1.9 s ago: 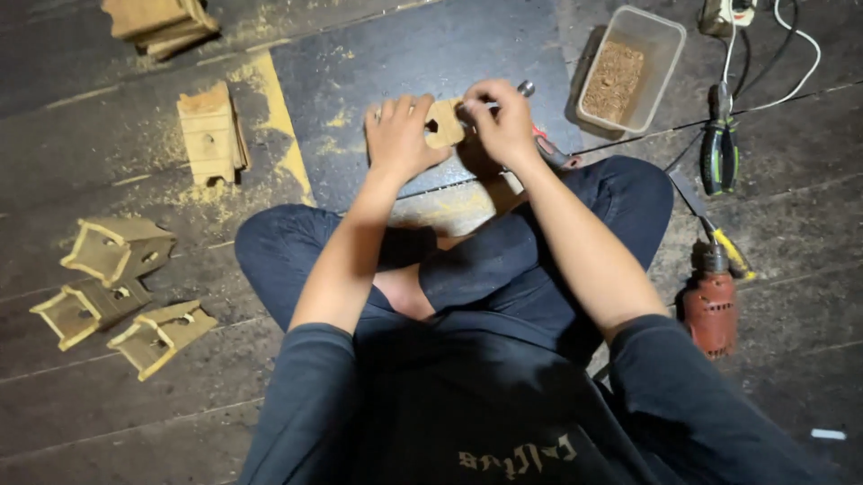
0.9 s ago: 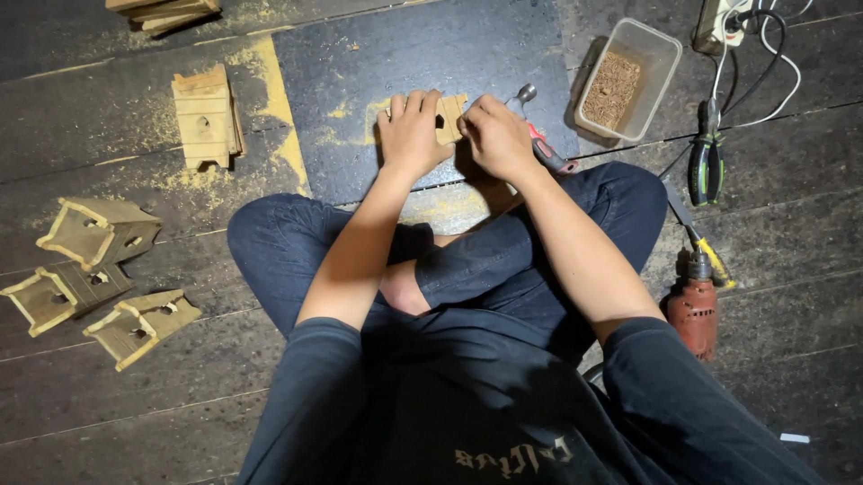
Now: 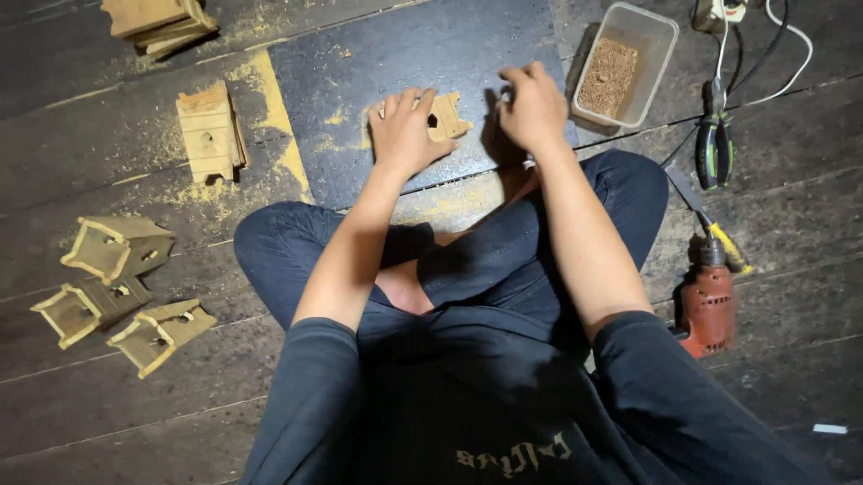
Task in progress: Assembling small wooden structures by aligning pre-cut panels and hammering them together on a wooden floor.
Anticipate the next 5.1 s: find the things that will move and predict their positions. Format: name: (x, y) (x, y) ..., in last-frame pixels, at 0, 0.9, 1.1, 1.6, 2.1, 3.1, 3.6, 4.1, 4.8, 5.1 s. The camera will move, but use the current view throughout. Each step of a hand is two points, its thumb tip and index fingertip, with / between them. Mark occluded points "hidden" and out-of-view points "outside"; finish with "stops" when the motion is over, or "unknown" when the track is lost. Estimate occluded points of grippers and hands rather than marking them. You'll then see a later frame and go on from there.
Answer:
small wooden box with hole: (427, 120) (431, 118) (432, 117) (432, 116) (433, 116) (429, 118) (396, 106) (382, 106) stops
claw hammer with red and black handle: (516, 129) (518, 120) (514, 119) (506, 116) (507, 119) (493, 134) (503, 107) (431, 133) (445, 117) (442, 122)
left hand: (460, 145)/(432, 89) (456, 140)/(438, 90) (454, 140)/(440, 93) (455, 139)/(440, 92) (461, 137)/(441, 94) (445, 141)/(438, 91) (421, 131)/(402, 83) (404, 127)/(385, 80) stops
right hand: (500, 107)/(498, 74) (514, 134)/(521, 115) (509, 133)/(514, 115) (501, 134)/(501, 111) (506, 127)/(500, 114) (494, 148)/(492, 165) (486, 139)/(514, 89) (430, 150)/(432, 120) (441, 139)/(444, 113) (440, 143)/(447, 116)

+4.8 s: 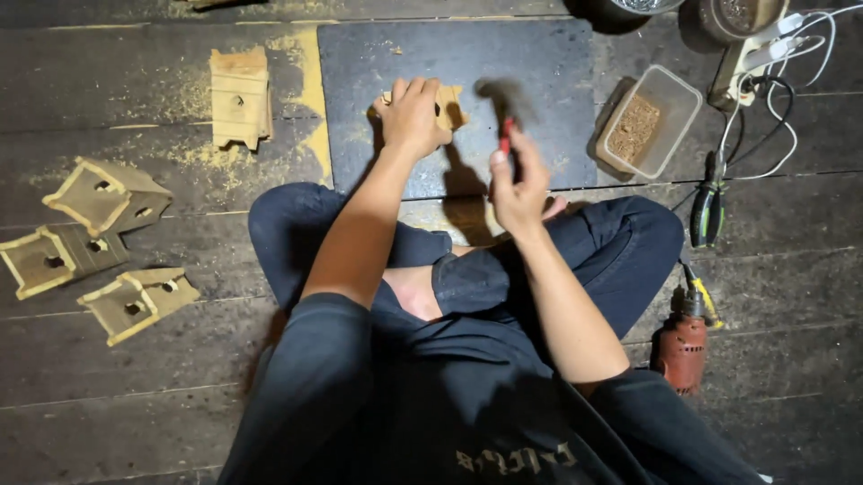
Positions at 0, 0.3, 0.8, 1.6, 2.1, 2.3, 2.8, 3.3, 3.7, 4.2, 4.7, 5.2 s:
small wooden box with hole: (429, 108) (430, 110) (432, 111) (453, 141) (472, 151) (473, 145) (471, 140) (475, 136) stops
claw hammer with red and black handle: (507, 136) (496, 139) (508, 146) (551, 162) stops
left hand: (445, 132)/(438, 86) (446, 136)/(438, 86) (444, 140)/(440, 88) (478, 180)/(465, 116) (470, 185)/(467, 125) (461, 175)/(469, 116) (478, 167)/(468, 121) (498, 161)/(485, 98) (498, 160)/(482, 96) (493, 156)/(484, 101) (489, 158)/(486, 102) (484, 156)/(485, 102)
right hand: (497, 155)/(502, 132) (490, 158)/(498, 135) (499, 162)/(512, 139) (616, 122)/(631, 110) (615, 147)/(625, 138) (618, 137)/(617, 133) (638, 125)/(634, 108) (645, 105)/(631, 102) (594, 99)/(592, 86) (513, 152)/(502, 130) (507, 144)/(504, 134) (506, 148)/(499, 151)

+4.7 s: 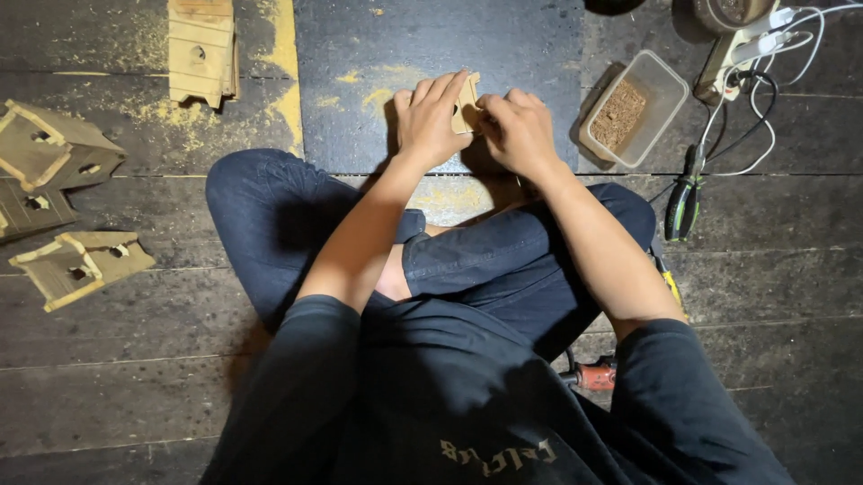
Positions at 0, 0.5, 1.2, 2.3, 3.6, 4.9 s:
claw hammer with red and black handle: (528, 140) (528, 140) (528, 140) (521, 134) (496, 150) (517, 140)
left hand: (466, 134)/(466, 72) (462, 130)/(465, 72) (475, 137)/(475, 89) stops
right hand: (484, 118)/(482, 107) (483, 122)/(476, 125) (500, 131)/(485, 106) (512, 168)/(522, 151) (492, 168)/(492, 149) (511, 161)/(513, 136)

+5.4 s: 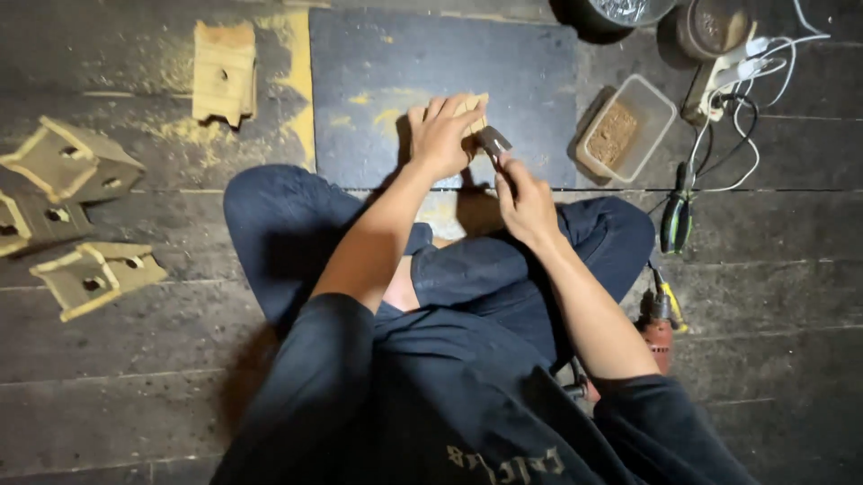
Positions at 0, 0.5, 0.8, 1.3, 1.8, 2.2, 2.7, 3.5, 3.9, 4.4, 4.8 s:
small wooden box with hole: (457, 121) (461, 123) (461, 123) (449, 145) (444, 146) (444, 146) (444, 146) (445, 147) (445, 150) (455, 150) (455, 151)
claw hammer with red and black handle: (503, 162) (515, 155) (506, 162) (542, 140) (526, 157) stops
left hand: (476, 149)/(481, 115) (474, 145)/(481, 113) (457, 148)/(485, 109) (465, 185)/(443, 140) (523, 443)/(512, 448) (557, 444)/(528, 443) (569, 435)/(528, 429) (417, 135)/(450, 117) (418, 160)/(421, 132) (438, 173)/(424, 149) (436, 172)/(425, 150)
right hand: (500, 176)/(498, 167) (506, 168)/(504, 163) (506, 184)/(499, 171) (535, 150)/(544, 126) (568, 137)/(584, 124) (604, 131)/(599, 131) (581, 148)/(600, 143) (610, 120)/(607, 117) (610, 139)/(609, 134) (608, 130)/(604, 130) (611, 131)/(613, 128)

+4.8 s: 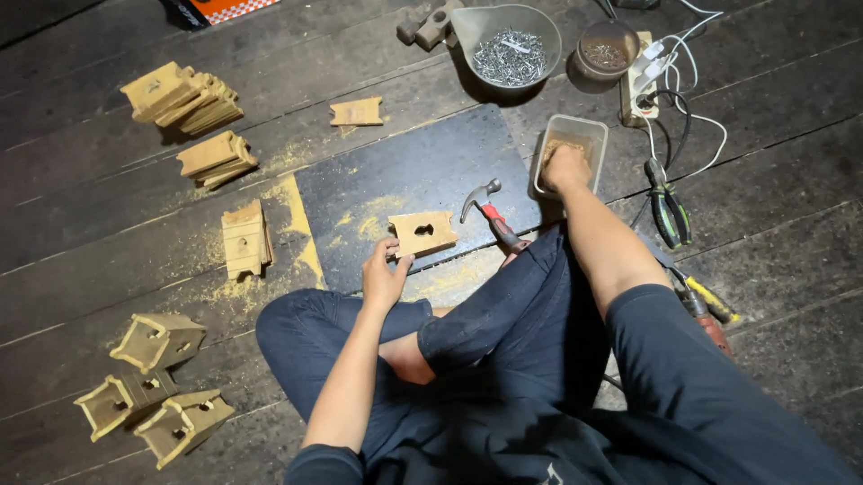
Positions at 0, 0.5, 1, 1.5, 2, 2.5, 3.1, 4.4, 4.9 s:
small wooden box with hole: (423, 234) (424, 233) (423, 233) (424, 232) (423, 233) (424, 232) (424, 231) (429, 217) (430, 217)
left hand: (411, 257)/(396, 243) (414, 260)/(398, 246) (414, 259)/(397, 247) (414, 260)/(398, 246) (415, 260)/(398, 247) (416, 262)/(399, 249) (416, 258)/(400, 247) (432, 243)/(413, 240) (433, 244)/(414, 240)
right hand: (554, 168)/(558, 164) (552, 166)/(560, 158) (552, 168)/(560, 158) (552, 167)/(558, 159) (554, 166)/(555, 159) (554, 166)/(556, 159) (550, 160)/(552, 154) (432, 233)/(435, 234) (432, 235)/(434, 235)

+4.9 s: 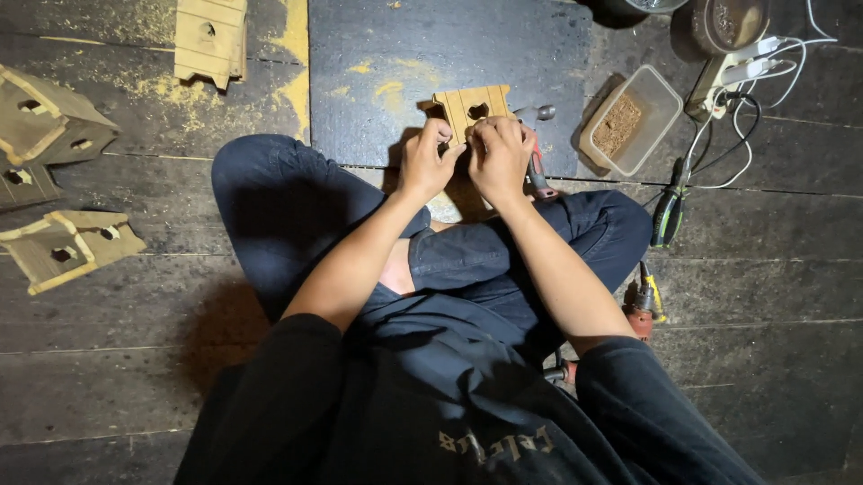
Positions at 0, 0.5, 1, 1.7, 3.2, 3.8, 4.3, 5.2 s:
claw hammer with red and black handle: (535, 150) (535, 150) (535, 135) (510, 151) (510, 156) (518, 155) (530, 153) hidden
left hand: (464, 148)/(446, 134) (456, 148)/(445, 132) (459, 148)/(442, 130) (460, 149)/(445, 135) (455, 142)/(448, 133) (456, 144)/(447, 134) (455, 140)/(446, 135) (450, 137)/(430, 120)
right hand: (469, 137)/(474, 140) (462, 146)/(466, 138) (530, 157)/(547, 137) (512, 167)/(512, 141) (505, 176)/(499, 166) (511, 175)/(513, 157) (526, 172)/(511, 169) (523, 183)/(528, 181)

